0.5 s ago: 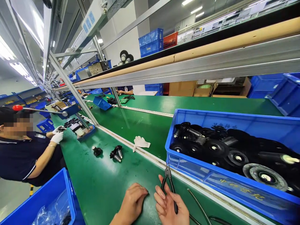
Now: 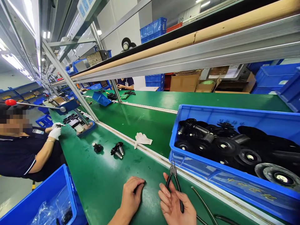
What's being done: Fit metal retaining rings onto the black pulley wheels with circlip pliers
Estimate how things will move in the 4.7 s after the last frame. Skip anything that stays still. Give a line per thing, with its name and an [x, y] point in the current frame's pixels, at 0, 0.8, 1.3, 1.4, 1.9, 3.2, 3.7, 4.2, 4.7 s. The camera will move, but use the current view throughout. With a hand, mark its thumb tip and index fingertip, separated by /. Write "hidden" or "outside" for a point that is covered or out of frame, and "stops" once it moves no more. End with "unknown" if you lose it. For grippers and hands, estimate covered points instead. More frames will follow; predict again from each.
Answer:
black-handled circlip pliers: [173, 174] [173, 174] [173, 172] [172, 173] [172, 174] [164, 181] [157, 183] [158, 183] [161, 183]
small metal retaining ring: hidden hidden hidden hidden hidden [145, 182] [149, 190] [148, 188] [151, 190]
left hand: [142, 183]/[146, 184] [142, 182]/[146, 182] [140, 181]/[145, 182] [140, 181]/[144, 181] [138, 179]/[140, 180] [143, 187]/[140, 179] [148, 192]/[143, 178] [146, 189]/[140, 175] [150, 193]/[146, 178]
right hand: [175, 188]/[166, 175] [175, 187]/[166, 175] [175, 187]/[166, 175] [175, 187]/[166, 175] [175, 187]/[165, 175] [155, 193]/[158, 181] [151, 195]/[151, 184] [152, 192]/[151, 184] [153, 192]/[155, 183]

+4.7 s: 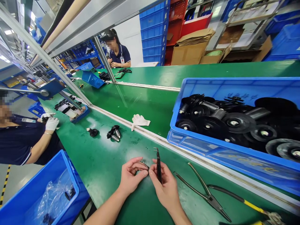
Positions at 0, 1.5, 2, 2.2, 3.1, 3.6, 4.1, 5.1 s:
black-handled circlip pliers: [158, 162] [140, 166] [140, 166] [140, 167] [150, 162] [150, 160] [149, 160] [152, 160]
black pulley wheel with shaft: [94, 133] [94, 133] [94, 133] [94, 133] [94, 133] [94, 133] [92, 135] [124, 144]
small metal retaining ring: [148, 169] [131, 158] [129, 157] [129, 156] [142, 153] [143, 150] stops
left hand: [147, 172]/[143, 159] [129, 156]/[126, 151] [130, 157]/[127, 152] [130, 157]/[128, 152] [128, 155]/[128, 151] [105, 144]/[105, 135] [91, 135]/[92, 128] [123, 147]/[113, 135]
right hand: [150, 171]/[152, 162] [145, 176]/[145, 163] [146, 175]/[144, 162] [147, 175]/[145, 162] [151, 170]/[154, 157] [151, 170]/[155, 156] stops

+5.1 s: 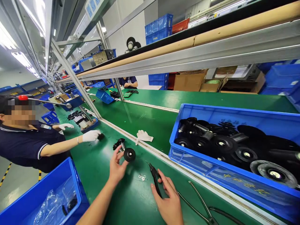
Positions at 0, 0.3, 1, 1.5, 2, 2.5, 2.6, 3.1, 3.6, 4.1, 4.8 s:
black-handled circlip pliers: [154, 174] [152, 175] [154, 175] [151, 177] [149, 176] [148, 178] stops
black pulley wheel with shaft: [129, 155] [139, 163] [141, 164] [138, 165] [139, 165] [138, 167] [138, 167] [136, 168] [137, 166] stops
small metal retaining ring: [147, 162] [143, 163] [146, 163] [142, 164] [141, 164] [140, 167] [139, 167] [138, 169] [138, 168] stops
left hand: [128, 158]/[120, 146] [139, 165]/[132, 153] [137, 166]/[135, 152] [138, 165]/[133, 153] [138, 166]/[133, 155] [136, 167]/[134, 159] [136, 168]/[134, 159] [136, 168]/[135, 159] [135, 165]/[133, 157] [136, 166]/[133, 158] [139, 166]/[132, 156]
right hand: [154, 184]/[158, 170] [153, 183]/[156, 170] [156, 184]/[159, 171] [155, 186]/[156, 172] [155, 186]/[154, 171] [156, 188]/[152, 174] [156, 188]/[152, 174] [155, 190]/[150, 175] [153, 191]/[150, 176] [147, 191]/[150, 176] [149, 190]/[152, 175]

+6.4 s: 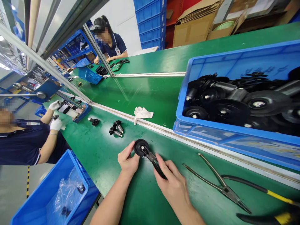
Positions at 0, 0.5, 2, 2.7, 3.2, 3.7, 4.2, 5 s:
black-handled circlip pliers: [152, 158] [175, 151] [177, 145] [177, 145] [159, 153] [152, 155] [151, 157] [152, 158]
left hand: [138, 149]/[134, 142] [141, 147]/[130, 136] [146, 154]/[151, 145] [151, 157]/[157, 149] [140, 143]/[135, 136] [140, 144]/[133, 138] [141, 145]/[135, 138] [141, 146]/[135, 139]
right hand: [157, 167]/[155, 155] [170, 159]/[167, 148] [176, 157]/[171, 145] [174, 158]/[170, 146] [158, 164]/[164, 150] [155, 165]/[157, 152] [157, 165]/[156, 153] [159, 166]/[158, 152]

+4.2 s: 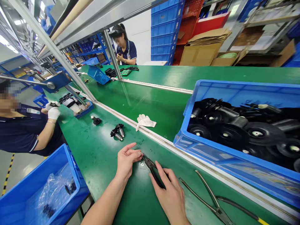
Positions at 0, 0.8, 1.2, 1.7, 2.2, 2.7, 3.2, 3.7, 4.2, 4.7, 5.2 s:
black-handled circlip pliers: [150, 165] [151, 166] [158, 163] [156, 163] [154, 164] [154, 163] [154, 164] [155, 163] [156, 163] [152, 166] [151, 166]
black pulley wheel with shaft: [120, 129] [120, 129] [120, 129] [122, 128] [124, 130] [118, 130] [113, 135] [139, 148] [141, 149] [140, 153] [141, 153]
black pulley wheel with shaft: [115, 133] [115, 133] [115, 133] [116, 131] [120, 135] [113, 133] [109, 143] [114, 164] stops
small metal retaining ring: [142, 154] [143, 158] [151, 151] [149, 152] [147, 152] [146, 152] [147, 152] [148, 151] [148, 151] [142, 154] [142, 154]
left hand: [142, 151]/[136, 144] [142, 153]/[137, 145] [129, 142]/[125, 137] [121, 136]/[108, 129] [125, 136]/[112, 127] [116, 133]/[108, 129] [118, 136]/[106, 129] [140, 150]/[135, 135] [140, 151]/[136, 133] [138, 153]/[138, 136] [138, 151]/[137, 137]
right hand: [154, 175]/[155, 162] [157, 176]/[157, 162] [157, 175]/[163, 160] [156, 176]/[161, 160] [155, 176]/[160, 161] [156, 176]/[160, 160] [156, 176]/[160, 160] [157, 175]/[161, 161] [157, 175]/[163, 161] [156, 177]/[158, 163] [157, 177]/[157, 163]

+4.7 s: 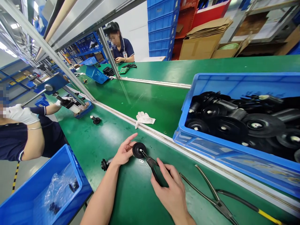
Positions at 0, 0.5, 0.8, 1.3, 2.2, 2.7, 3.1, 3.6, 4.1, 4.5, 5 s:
black pulley wheel with shaft: [139, 150] [140, 150] [139, 151] [138, 153] [140, 152] [144, 149] [150, 151] [142, 148] [143, 149] [142, 149] [140, 150]
left hand: [137, 150]/[137, 133] [137, 149]/[136, 135] [136, 149]/[136, 136] [134, 151]/[136, 140] [138, 153]/[136, 142] [140, 150]/[138, 137] [145, 151]/[149, 140] [141, 150]/[137, 135] [141, 150]/[138, 137] [140, 150]/[139, 138] [139, 152]/[133, 136]

